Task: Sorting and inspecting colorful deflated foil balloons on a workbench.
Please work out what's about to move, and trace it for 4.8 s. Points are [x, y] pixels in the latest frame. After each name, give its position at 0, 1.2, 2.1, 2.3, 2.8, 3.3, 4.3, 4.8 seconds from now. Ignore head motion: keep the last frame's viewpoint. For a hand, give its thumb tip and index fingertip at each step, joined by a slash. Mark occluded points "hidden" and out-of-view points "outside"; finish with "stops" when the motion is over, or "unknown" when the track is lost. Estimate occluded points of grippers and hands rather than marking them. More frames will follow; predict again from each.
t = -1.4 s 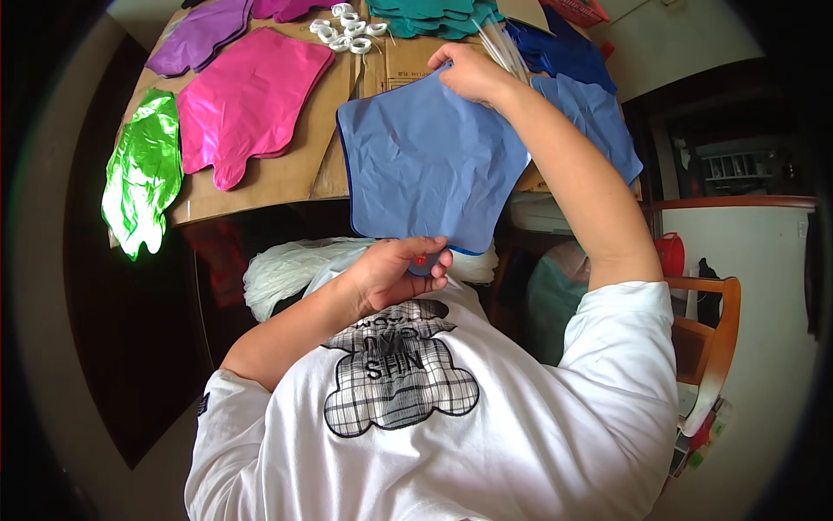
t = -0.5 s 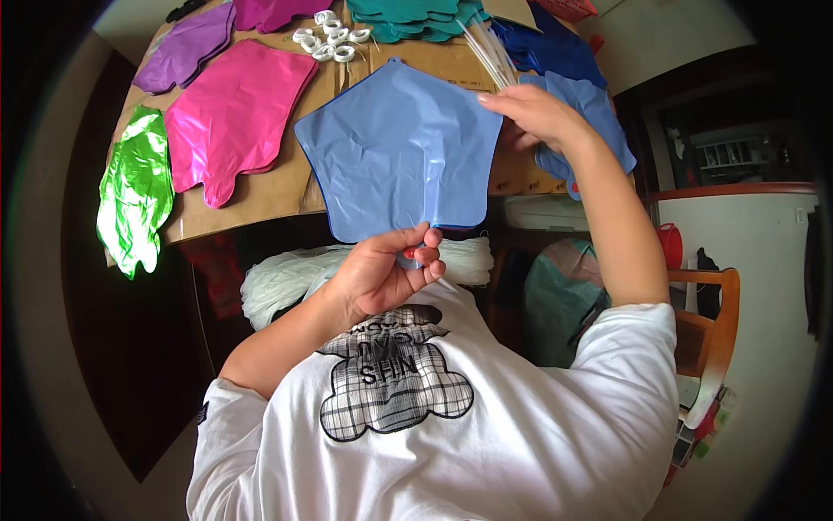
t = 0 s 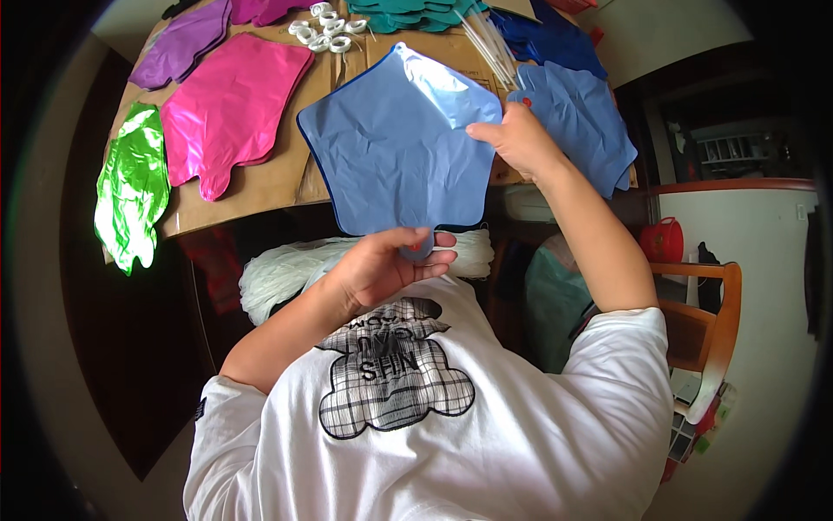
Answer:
left hand: [420, 226]/[436, 234] [428, 224]/[433, 238] [425, 224]/[434, 237] [421, 220]/[436, 232] [424, 222]/[437, 231] [419, 222]/[432, 229] [424, 222]/[435, 226] [430, 211]/[435, 220]
right hand: [468, 130]/[464, 123] [454, 90]/[451, 86] [389, 64]/[382, 64] [391, 62]/[386, 65] [396, 61]/[389, 63] [405, 49]/[404, 46] [399, 59]/[390, 50] [401, 58]/[396, 48]

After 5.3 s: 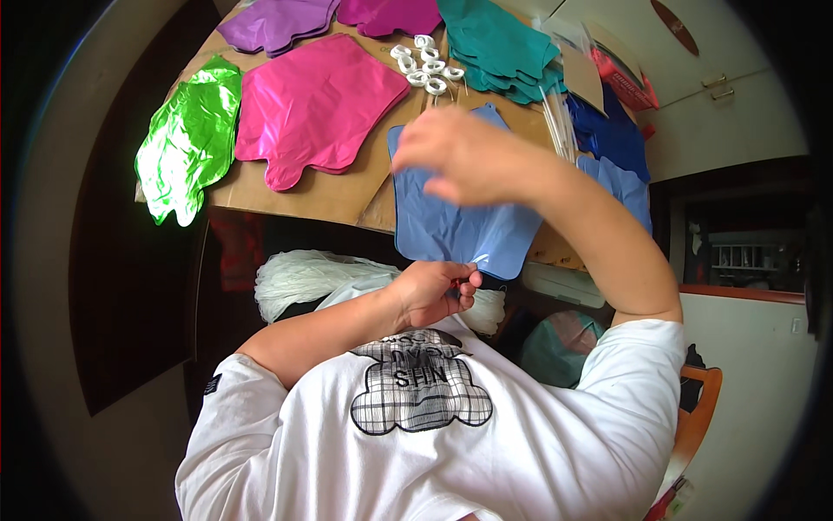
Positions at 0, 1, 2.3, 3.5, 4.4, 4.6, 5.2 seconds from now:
stack of star-shaped foil balloons, light blue and pink outer layers: [465, 206] [481, 190] [478, 194] [483, 194] [473, 190] [480, 188] [483, 185]
left hand: [471, 265]/[474, 273] [470, 262]/[470, 268] [435, 201]/[455, 150] [445, 218]/[465, 148] [445, 195]/[462, 143] [445, 196]/[462, 146] [451, 197]/[469, 140]
right hand: [428, 184]/[409, 169] [486, 164]/[477, 155] [468, 173]/[472, 170] [534, 154]/[534, 147] [535, 160]/[535, 153] [539, 157]/[537, 149] [539, 151]/[534, 143]

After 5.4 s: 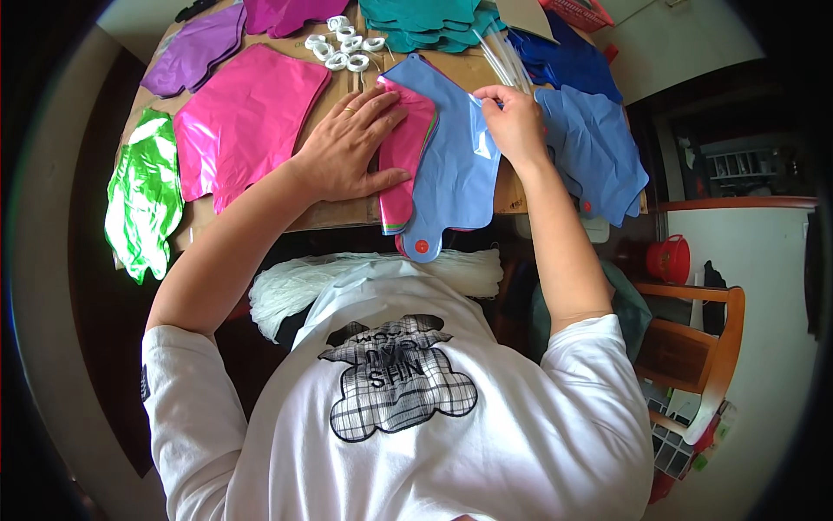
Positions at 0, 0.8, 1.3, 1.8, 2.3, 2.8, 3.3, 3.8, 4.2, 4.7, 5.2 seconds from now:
left hand: [403, 169]/[406, 105] [408, 175]/[412, 111] [406, 176]/[415, 114] [406, 180]/[413, 115] [410, 189]/[417, 114] [410, 216]/[422, 119] [402, 237]/[427, 137] [399, 249]/[427, 137] [399, 195]/[423, 140] [401, 178]/[414, 121] [403, 180]/[415, 122]
right hand: [486, 96]/[479, 90] [525, 118]/[533, 123] [448, 207]/[413, 219] [437, 208]/[406, 219] [427, 219]/[418, 223] [423, 220]/[411, 222] stops

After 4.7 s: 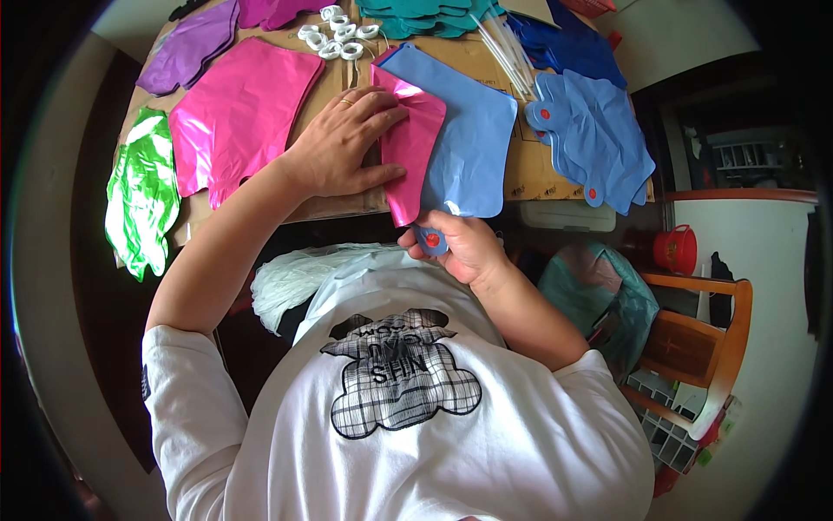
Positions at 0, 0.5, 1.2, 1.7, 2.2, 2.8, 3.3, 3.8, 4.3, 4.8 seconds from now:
stack of star-shaped foil balloons, light blue and pink outer layers: [440, 138] [438, 137] [405, 161] [408, 168] [400, 166] [407, 165] [407, 163] [411, 169] [417, 163] [423, 156]
left hand: [398, 166]/[409, 108] [400, 168]/[411, 109] [398, 252]/[427, 245] [390, 225]/[413, 229] [412, 246]/[421, 256] [413, 254]/[428, 262] [417, 249]/[423, 262] [410, 243]/[429, 253] [426, 242]/[431, 255] [433, 230]/[439, 244]
right hand: [420, 210]/[407, 218] [419, 210]/[409, 217] [412, 234]/[404, 229] [465, 211]/[462, 219] [469, 211]/[480, 223] [434, 83]/[431, 83] [424, 78]/[425, 73] [399, 73]/[400, 74] [408, 70]/[403, 69] [412, 60]/[406, 53]

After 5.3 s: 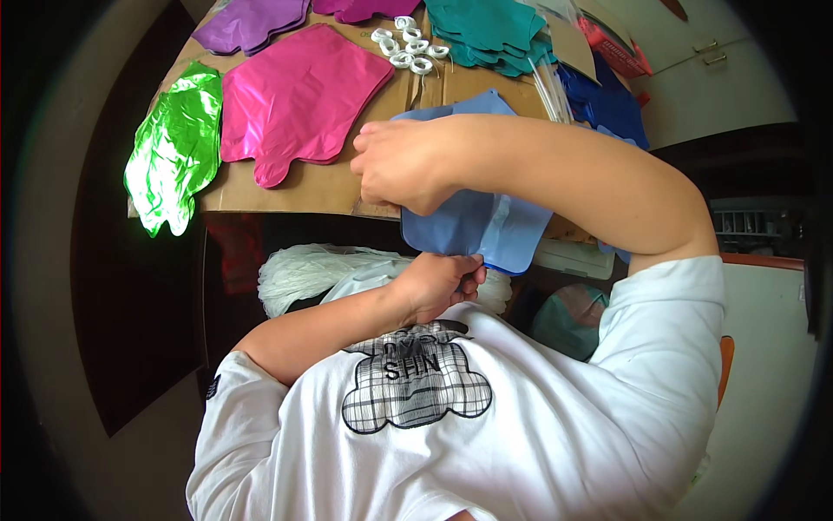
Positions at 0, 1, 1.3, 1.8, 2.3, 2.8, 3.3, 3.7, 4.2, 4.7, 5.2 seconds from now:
stack of star-shaped foil balloons, light blue and pink outer layers: [475, 190] [475, 170] [474, 168] [473, 172] [471, 169] [478, 170] [477, 169] [453, 168] [455, 168] [474, 171] [474, 172]
left hand: [480, 257]/[481, 270] [471, 235]/[474, 249] [472, 234]/[471, 245] [426, 209]/[414, 209] [428, 202]/[448, 129] [429, 205]/[449, 128] [429, 206]/[450, 129] [426, 202]/[436, 116] [425, 202]/[444, 101] [424, 206]/[448, 114] [426, 206]/[447, 122]
right hand: [413, 190]/[405, 191] [469, 147]/[470, 144] [465, 144]/[464, 139] [466, 145]/[463, 140] [478, 151]/[479, 144] [521, 217]/[482, 235] [528, 140]/[530, 151] [439, 138]/[442, 126] [439, 157]/[449, 136] [536, 142]/[534, 144] [530, 146]/[530, 145]

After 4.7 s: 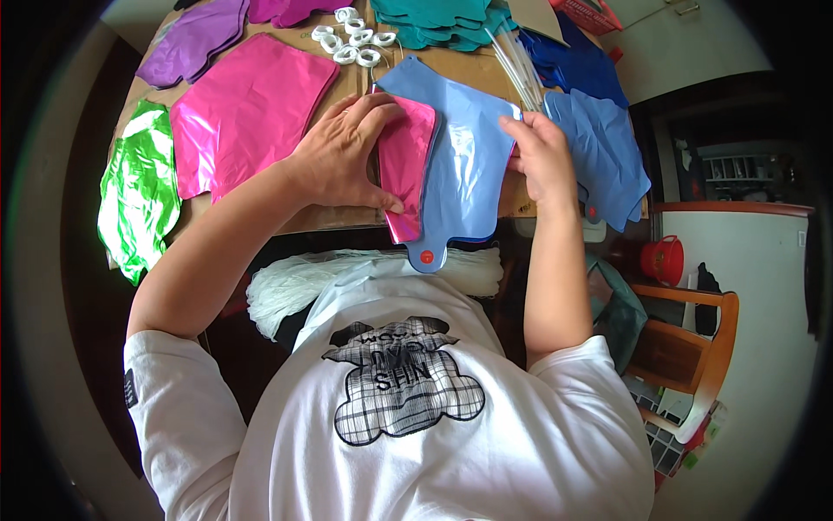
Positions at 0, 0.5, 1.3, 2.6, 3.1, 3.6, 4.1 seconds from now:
stack of star-shaped foil balloons, light blue and pink outer layers: [440, 159] [441, 160] [418, 162] stops
left hand: [392, 205]/[402, 104] [394, 205]/[402, 112] [395, 201]/[398, 90] [403, 196]/[402, 109] [404, 200]/[394, 121] [405, 191]/[394, 120] [403, 176]/[394, 117]
right hand: [503, 118]/[502, 119] [498, 122]/[499, 121] [390, 148]/[398, 131] [406, 150]/[413, 92] [421, 228]/[429, 142] [454, 127]/[452, 133] [417, 139]/[416, 140]

